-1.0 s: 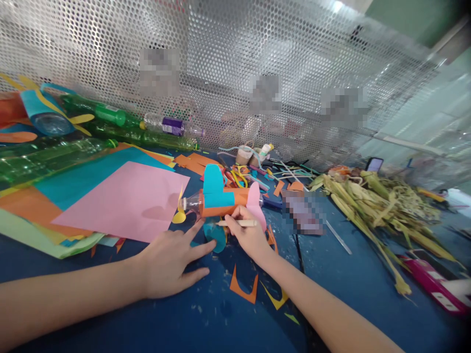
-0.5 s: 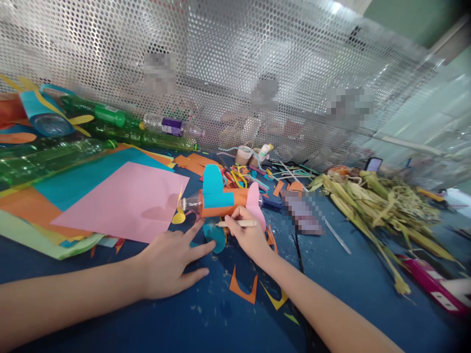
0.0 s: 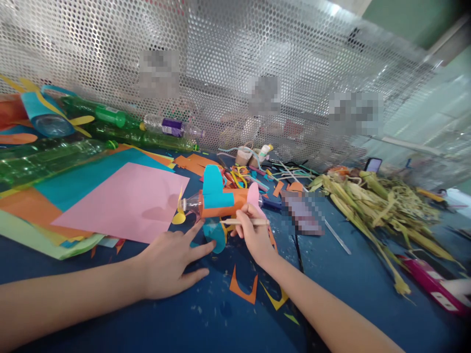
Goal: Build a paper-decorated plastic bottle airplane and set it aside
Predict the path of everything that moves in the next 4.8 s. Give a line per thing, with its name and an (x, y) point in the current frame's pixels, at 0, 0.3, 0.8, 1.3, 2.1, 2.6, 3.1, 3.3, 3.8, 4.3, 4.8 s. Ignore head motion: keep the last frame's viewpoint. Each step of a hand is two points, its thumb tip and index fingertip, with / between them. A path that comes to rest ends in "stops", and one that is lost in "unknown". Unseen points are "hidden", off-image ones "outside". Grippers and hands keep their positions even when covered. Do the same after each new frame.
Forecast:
cream-colored marker pen: (244, 222) (239, 229) (235, 227) (234, 227) (233, 226) (234, 226) (235, 226) (234, 227) (234, 226) (245, 221) (236, 227)
right hand: (236, 211)/(240, 221) (227, 218)/(231, 228) (224, 218)/(231, 227) (224, 217)/(232, 227) (224, 217)/(231, 228) (225, 217)/(232, 227) (226, 217)/(233, 227) (225, 217)/(232, 227) (225, 217)/(232, 227) (242, 207)/(237, 220) (228, 221)/(232, 222)

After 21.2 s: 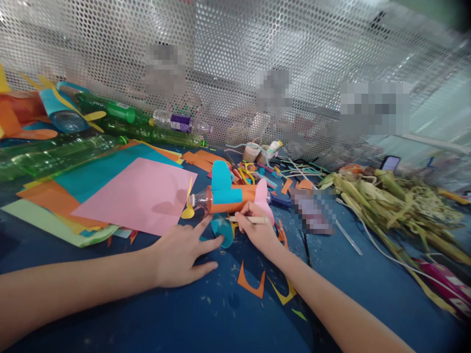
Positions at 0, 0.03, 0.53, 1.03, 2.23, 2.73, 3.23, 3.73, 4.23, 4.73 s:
bottle airplane with orange body, blue wings and pink tail: (230, 199) (230, 199) (230, 199) (230, 199) (233, 187) (228, 192) (223, 199) (227, 198) stops
cream-colored marker pen: (247, 220) (247, 220) (248, 220) (273, 217) (274, 244) (246, 244) (247, 217) (253, 212) (263, 214) (269, 223)
left hand: (216, 263)/(224, 239) (216, 263)/(224, 239) (215, 265)/(224, 238) (216, 260)/(225, 229) (248, 163)/(244, 163) unknown
right hand: (236, 212)/(243, 220) (236, 213)/(243, 220) (236, 212)/(244, 220) (262, 200)/(262, 210) (258, 233)/(263, 228) (230, 241)/(226, 234) (244, 216)/(236, 210) (249, 210)/(242, 204) (252, 207)/(249, 206) (254, 210)/(246, 220)

